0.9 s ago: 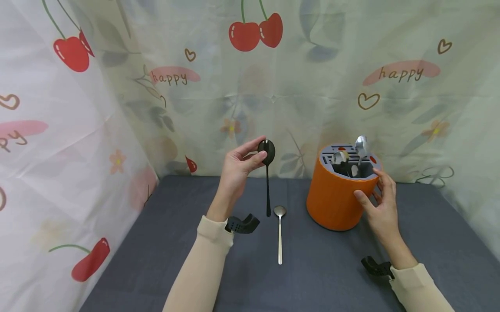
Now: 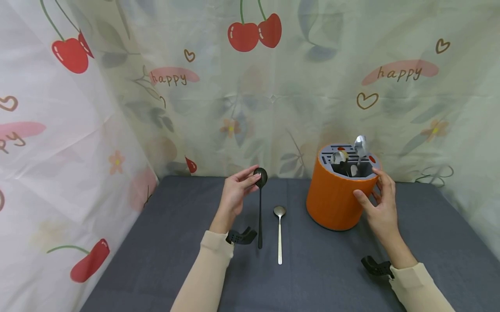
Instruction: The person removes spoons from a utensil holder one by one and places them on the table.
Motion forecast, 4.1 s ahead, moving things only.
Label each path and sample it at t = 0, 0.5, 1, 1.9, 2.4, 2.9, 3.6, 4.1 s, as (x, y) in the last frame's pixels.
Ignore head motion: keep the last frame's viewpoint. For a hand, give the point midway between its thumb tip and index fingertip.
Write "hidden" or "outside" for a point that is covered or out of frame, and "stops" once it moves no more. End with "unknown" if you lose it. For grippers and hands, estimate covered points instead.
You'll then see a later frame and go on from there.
black spoon: (260, 207) (260, 218) (261, 222) (262, 229) stops
left hand: (259, 170) (258, 180) (258, 186) (261, 197) (261, 198) (260, 198) (259, 191) (262, 182)

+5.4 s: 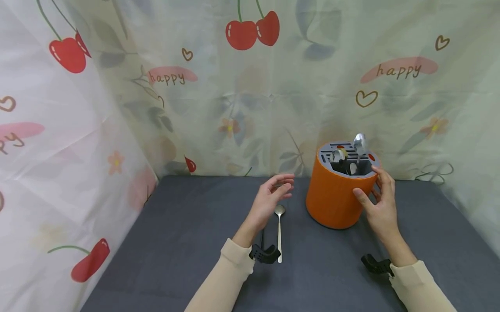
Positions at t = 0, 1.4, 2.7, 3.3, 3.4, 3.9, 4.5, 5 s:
left hand: (291, 179) (333, 158) (359, 163) (355, 172) (355, 171) (353, 165) (348, 154) (341, 158)

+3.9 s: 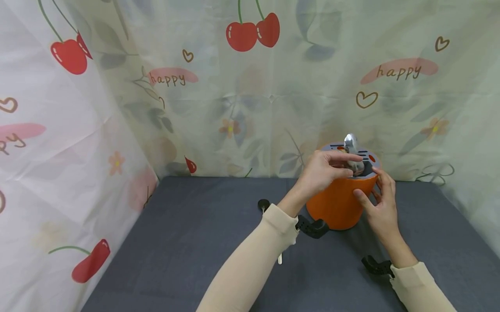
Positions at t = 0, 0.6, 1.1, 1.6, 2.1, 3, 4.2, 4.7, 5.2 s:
white-handled steel spoon: (354, 169) (352, 168) (350, 170) (345, 163) (329, 151) (286, 155) (253, 192) (249, 208) (244, 221)
left hand: (354, 166) (348, 154) (341, 159) (334, 154) (316, 140) (281, 138) (255, 167) (250, 178) (247, 187)

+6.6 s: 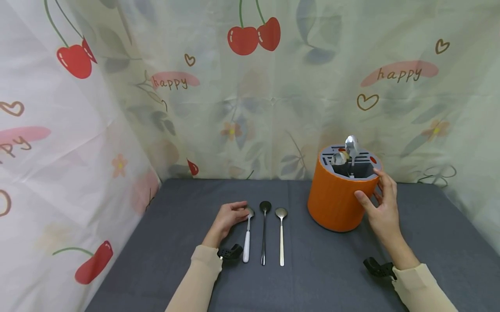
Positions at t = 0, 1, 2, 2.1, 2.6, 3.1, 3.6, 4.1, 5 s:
left hand: (248, 205) (249, 207) (249, 207) (248, 206) (245, 191) (251, 183) (257, 175) (275, 161) (301, 150)

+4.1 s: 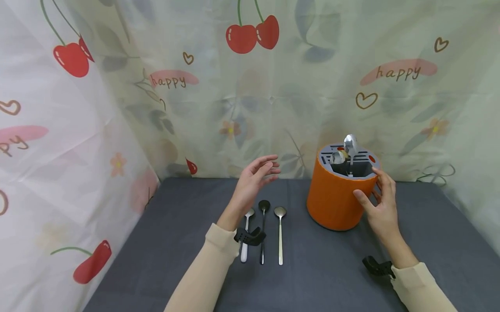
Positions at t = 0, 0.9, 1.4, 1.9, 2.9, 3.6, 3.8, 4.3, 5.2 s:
white-handled steel spoon: (352, 157) (352, 157) (352, 157) (352, 157) (352, 157) (351, 158) (353, 156) (356, 139) (341, 141)
left hand: (274, 160) (299, 149) (309, 141) (319, 139) (341, 136) (351, 144) (353, 140) (355, 119) (343, 118)

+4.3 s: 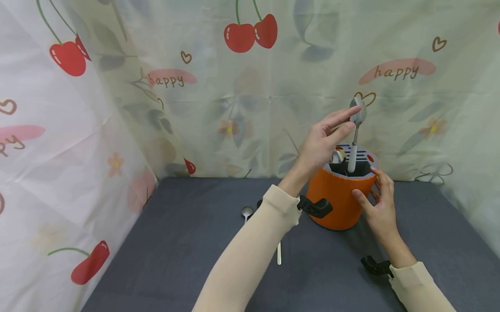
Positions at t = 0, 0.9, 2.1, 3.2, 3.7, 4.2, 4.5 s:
white-handled steel spoon: (355, 139) (339, 141) (322, 164) (280, 185) (261, 188) (238, 201) (230, 211)
left hand: (354, 119) (341, 118) (323, 137) (278, 158) (258, 160) (239, 171) (233, 181)

